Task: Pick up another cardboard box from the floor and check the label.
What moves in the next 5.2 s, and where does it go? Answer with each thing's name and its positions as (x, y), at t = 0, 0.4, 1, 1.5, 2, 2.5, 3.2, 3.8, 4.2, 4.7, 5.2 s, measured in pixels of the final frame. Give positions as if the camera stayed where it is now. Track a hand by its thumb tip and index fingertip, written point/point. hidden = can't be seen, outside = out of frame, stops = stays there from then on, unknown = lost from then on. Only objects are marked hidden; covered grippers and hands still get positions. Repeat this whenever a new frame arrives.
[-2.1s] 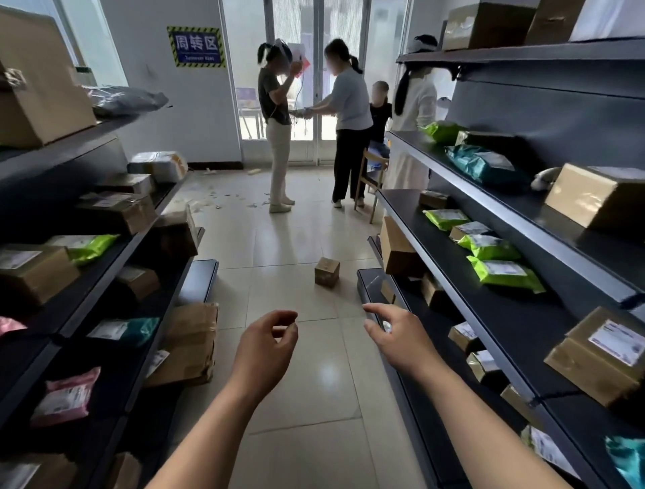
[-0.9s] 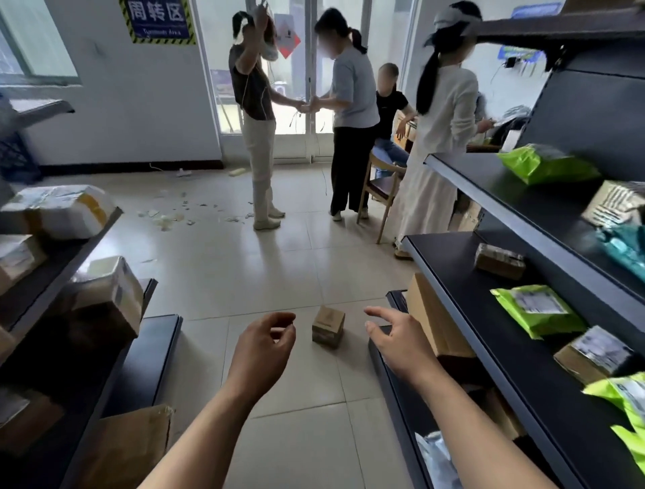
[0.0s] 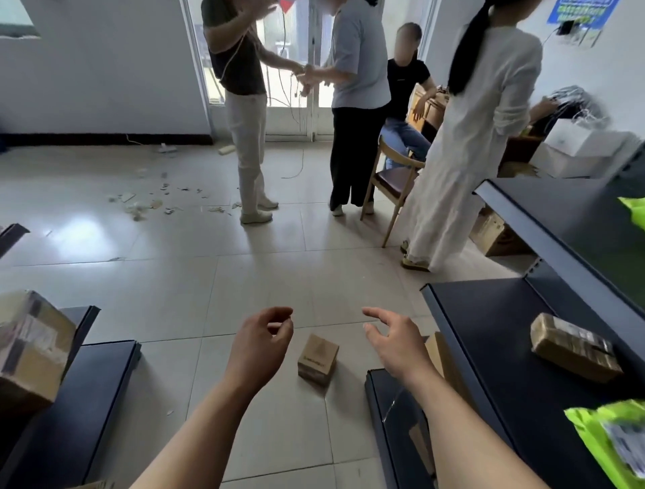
small brown cardboard box with white shipping label: (317, 360) (317, 360) (317, 360) (317, 360) (321, 358) (323, 357) (317, 317) (298, 265) (271, 254) (249, 255) (239, 252)
left hand: (289, 318)/(294, 309) (302, 281)/(305, 276) (301, 291)/(306, 289) (308, 327)/(311, 324) (313, 348)/(313, 340) (311, 347)/(314, 337) (303, 303)/(305, 290) (281, 247)/(280, 228) (249, 240)/(238, 203) (221, 234)/(213, 207) (208, 228)/(207, 234)
right hand: (366, 321)/(361, 305) (356, 288)/(353, 279) (338, 306)/(337, 299) (328, 340)/(329, 333) (325, 354)/(329, 345) (328, 352)/(331, 342) (325, 305)/(326, 292) (309, 248)/(308, 229) (283, 237)/(285, 205) (265, 236)/(257, 204) (257, 225)/(252, 221)

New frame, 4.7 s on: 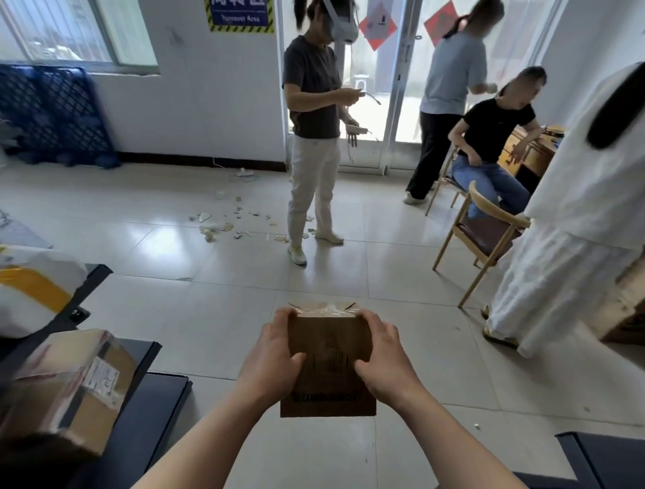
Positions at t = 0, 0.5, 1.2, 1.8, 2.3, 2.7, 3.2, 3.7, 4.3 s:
small brown cardboard box with white shipping label: (329, 361) (341, 378) (309, 475) outside outside hidden hidden hidden hidden
left hand: (304, 350)/(298, 309) (291, 351)/(289, 355) (258, 460)/(217, 413) outside outside outside unknown
right hand: (361, 359)/(353, 310) (353, 346)/(346, 338) (330, 411)/(297, 378) outside/(224, 439) outside outside outside outside unknown

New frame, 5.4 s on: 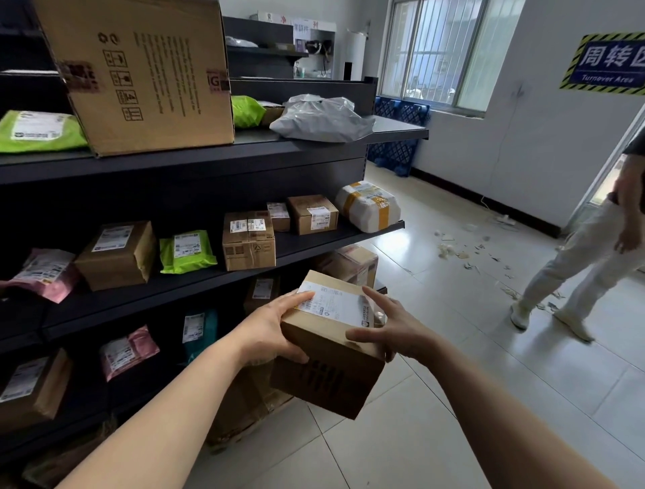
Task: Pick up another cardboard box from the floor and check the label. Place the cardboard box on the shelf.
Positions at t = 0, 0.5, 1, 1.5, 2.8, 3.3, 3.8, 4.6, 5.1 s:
small brown cardboard box with white shipping label: (331, 341) (329, 336) (326, 323) (311, 326) (218, 355) outside hidden hidden hidden
left hand: (306, 362)/(315, 291) (297, 336)/(317, 292) (291, 321)/(307, 294) (291, 334)/(284, 298) (203, 391)/(179, 354) outside unknown
right hand: (344, 332)/(360, 287) (354, 319)/(370, 293) (343, 320)/(357, 291) (333, 329)/(340, 295) (250, 349)/(227, 320) outside unknown

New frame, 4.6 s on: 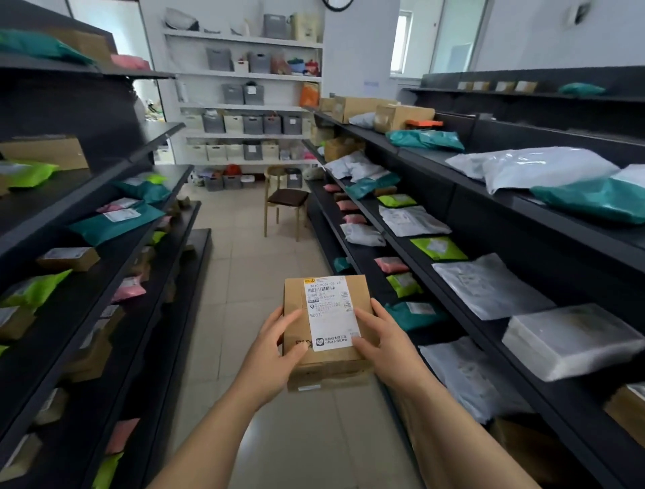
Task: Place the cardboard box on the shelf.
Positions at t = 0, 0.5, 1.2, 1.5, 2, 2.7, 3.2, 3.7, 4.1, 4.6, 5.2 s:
small brown cardboard box with white shipping label: (328, 332) (317, 279) (269, 205) (267, 195) (273, 171) (252, 156) (238, 152) (233, 143) (226, 141) (208, 131) (196, 117)
left hand: (304, 341)/(302, 306) (301, 286)/(294, 261) (257, 207)/(255, 193) (257, 198)/(254, 185) (265, 174)/(260, 164) (246, 158)/(242, 151) (232, 154)/(229, 147) (228, 145)/(223, 140) (222, 142)/(216, 137) (205, 132)/(198, 126) (192, 117)/(184, 111)
right hand: (354, 335)/(351, 302) (336, 278)/(331, 255) (282, 204)/(281, 190) (279, 195)/(277, 182) (282, 169)/(279, 159) (260, 155)/(259, 147) (246, 152)/(243, 145) (240, 142)/(236, 136) (233, 139)/(227, 134) (216, 130)/(210, 125) (202, 113)/(195, 107)

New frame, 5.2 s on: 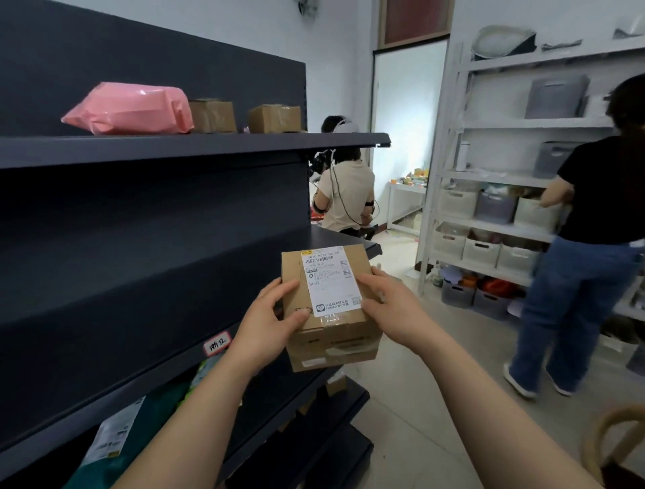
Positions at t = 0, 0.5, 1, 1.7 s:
small brown cardboard box with white shipping label: (329, 308) (314, 244) (257, 247) (187, 263)
left hand: (306, 309)/(296, 275) (293, 246)/(274, 220) (234, 241)/(213, 220) (158, 244)/(138, 231)
right hand: (362, 295)/(348, 264) (345, 225)/(321, 206) (283, 222)/(265, 203) (203, 227)/(197, 219)

